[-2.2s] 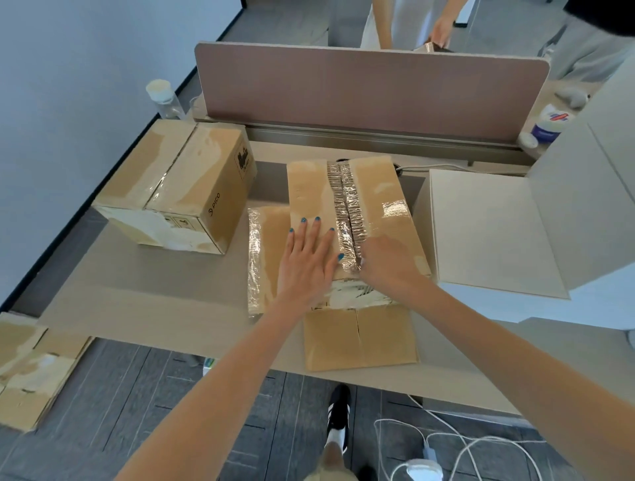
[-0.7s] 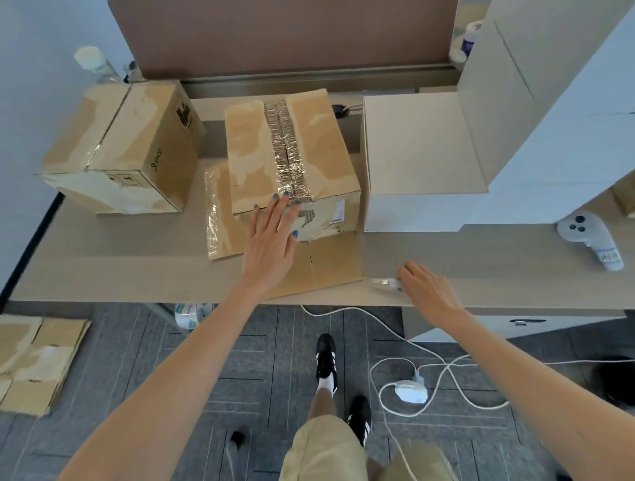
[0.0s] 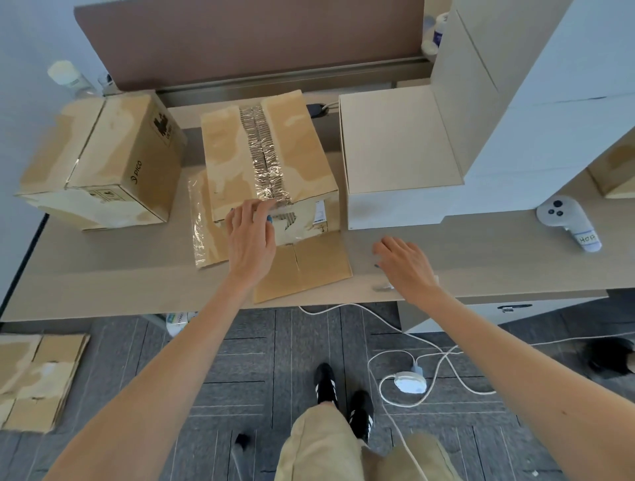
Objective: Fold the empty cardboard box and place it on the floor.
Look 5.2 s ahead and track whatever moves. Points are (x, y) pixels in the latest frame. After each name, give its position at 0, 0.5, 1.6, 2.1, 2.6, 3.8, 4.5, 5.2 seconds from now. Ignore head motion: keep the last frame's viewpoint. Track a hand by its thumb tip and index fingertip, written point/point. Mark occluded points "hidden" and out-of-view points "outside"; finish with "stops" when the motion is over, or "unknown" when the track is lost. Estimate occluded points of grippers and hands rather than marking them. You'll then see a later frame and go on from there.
cardboard box with crinkled tape: (270, 177) (266, 173) (243, 170) (245, 176) (254, 179) (261, 173) (255, 179) (244, 170)
left hand: (263, 220)/(270, 204) (259, 192)/(235, 183) (166, 165)/(155, 144) (225, 198)/(194, 183) (226, 183)/(199, 168) (223, 133)/(219, 117) (231, 172)/(229, 114) (211, 124)/(230, 107)
right hand: (384, 269)/(381, 257) (314, 193)/(308, 182) (260, 188)/(294, 150) (271, 159)/(295, 146) (261, 168)/(284, 137) (275, 77)/(266, 57) (281, 148)/(276, 93) (262, 111)/(263, 102)

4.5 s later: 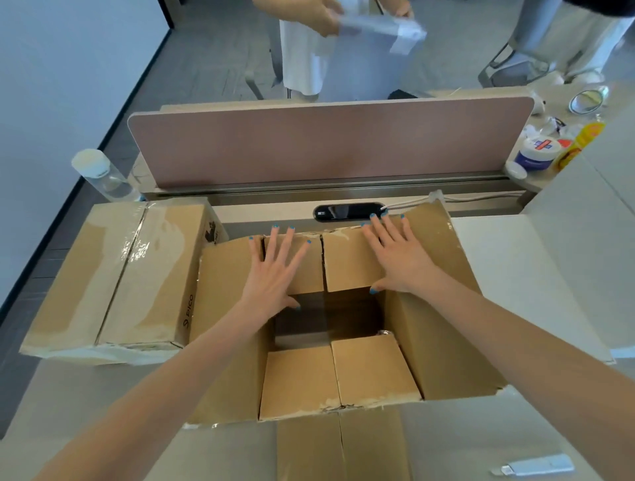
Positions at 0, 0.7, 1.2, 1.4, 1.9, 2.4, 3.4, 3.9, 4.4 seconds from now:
cardboard box with crinkled tape: (337, 322) (334, 322) (328, 307) (330, 311) (334, 319) (335, 320) (344, 380) (337, 367) (305, 396)
left hand: (300, 303)/(304, 239) (299, 269)/(311, 237) (279, 196)/(265, 165) (287, 218)/(282, 197) (294, 263)/(297, 239) (320, 345)/(312, 338) (278, 463)/(264, 399) (285, 441)/(244, 380) (234, 416)/(211, 380)
right hand: (369, 285)/(366, 222) (359, 251)/(351, 232) (353, 194)/(360, 153) (351, 229)/(349, 201) (358, 258)/(348, 227) (350, 332)/(361, 338) (379, 445)/(372, 403) (344, 419)/(335, 411) (307, 376)/(298, 373)

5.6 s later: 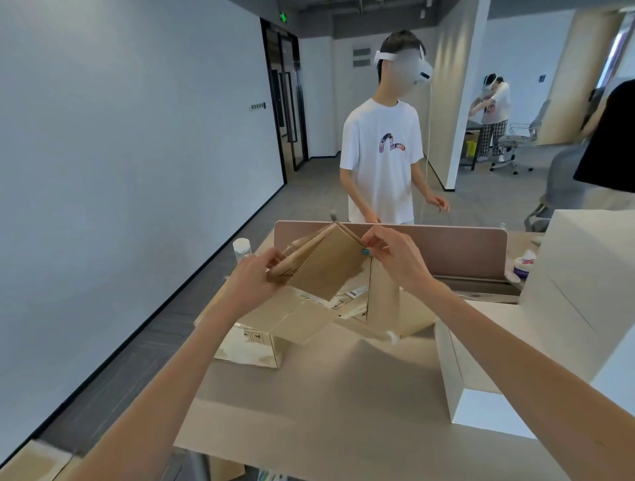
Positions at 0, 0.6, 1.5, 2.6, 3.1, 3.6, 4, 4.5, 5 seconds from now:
cardboard box with crinkled tape: (337, 283) (341, 261) (365, 357) (352, 361) (352, 369) (358, 363) (357, 373) (358, 372) (358, 364)
left hand: (287, 280)/(285, 268) (292, 224)/(294, 218) (334, 234)/(353, 224) (347, 296)/(353, 292) (347, 329)/(346, 317) (349, 322)/(348, 306) (345, 333)/(345, 316) (337, 365)/(336, 346) (339, 359)/(336, 341)
right hand: (372, 252)/(363, 248) (367, 183)/(361, 172) (409, 219)/(424, 232) (376, 301)/(382, 293) (369, 331)/(377, 323) (370, 326)/(379, 313) (371, 331)/(377, 320) (370, 369)/(379, 350) (371, 366)/(378, 349)

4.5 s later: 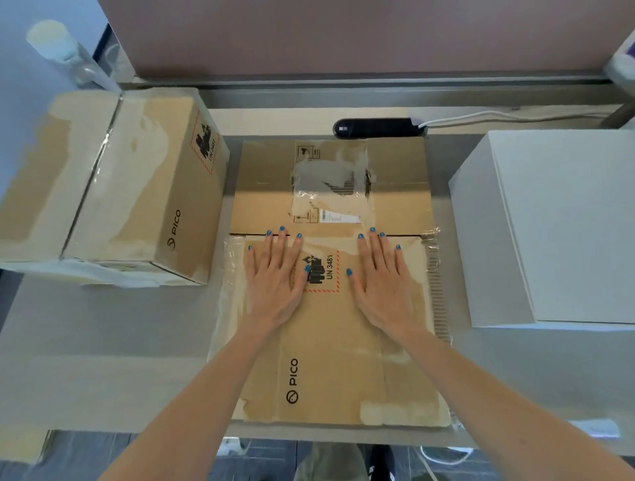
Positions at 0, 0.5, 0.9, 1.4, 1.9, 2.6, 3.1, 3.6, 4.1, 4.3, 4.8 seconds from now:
cardboard box with crinkled tape: (335, 273) (334, 263) (334, 266) (333, 267) (333, 265) (338, 278) (348, 341) hidden hidden outside outside
left hand: (301, 267)/(295, 235) (302, 262)/(295, 229) (298, 301)/(288, 267) (296, 297)/(286, 263) (264, 269)/(220, 252) (245, 265)/(222, 240) (160, 329)/(99, 293) unknown
right hand: (355, 269)/(367, 235) (355, 264)/(366, 232) (357, 304)/(368, 268) (364, 299)/(371, 265) (391, 275)/(440, 257) (438, 254)/(446, 242) (553, 292)/(576, 256) unknown

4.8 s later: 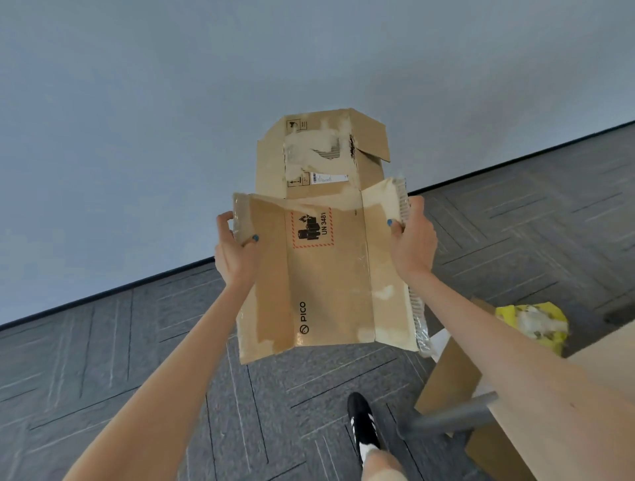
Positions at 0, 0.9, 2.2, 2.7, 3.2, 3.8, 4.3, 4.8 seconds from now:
cardboard box with crinkled tape: (325, 236) (301, 266) (296, 284) (297, 283) (300, 282) (295, 280) stops
left hand: (248, 245)/(236, 219) (266, 272)/(259, 263) (263, 288)/(256, 291) (267, 291)/(258, 290) (271, 292)/(260, 291) (282, 295)/(274, 287) (301, 292)/(295, 286) (328, 301)/(323, 293)
right hand: (399, 221)/(406, 210) (332, 252)/(330, 246) (322, 270)/(327, 264) (323, 277)/(333, 275) (325, 277)/(338, 272) (322, 285)/(325, 275) (328, 287)/(327, 283) (363, 298)/(364, 293)

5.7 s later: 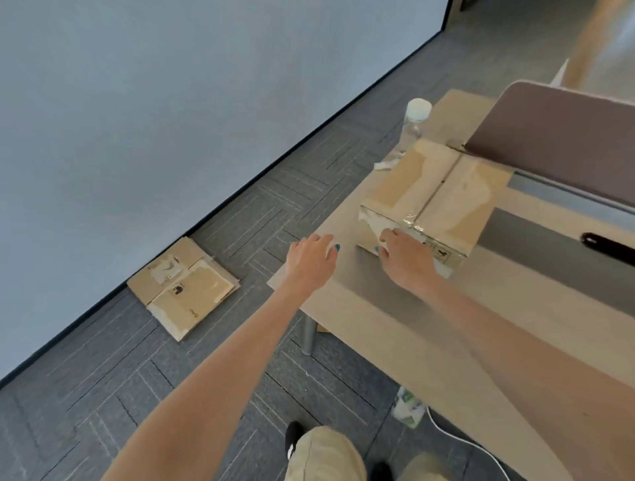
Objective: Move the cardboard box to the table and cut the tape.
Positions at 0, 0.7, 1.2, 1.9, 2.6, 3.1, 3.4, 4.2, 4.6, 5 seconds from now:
cardboard box with smooth clear tape: (435, 206) (441, 194) (478, 212) outside outside outside outside outside outside outside
left hand: (334, 243)/(331, 234) (408, 194)/(391, 173) (442, 215)/(421, 192) (606, 347)/(562, 303) outside outside outside outside outside outside/(628, 401)
right hand: (382, 242)/(385, 239) (462, 220)/(505, 212) (502, 243)/(528, 239) outside outside outside outside outside outside outside

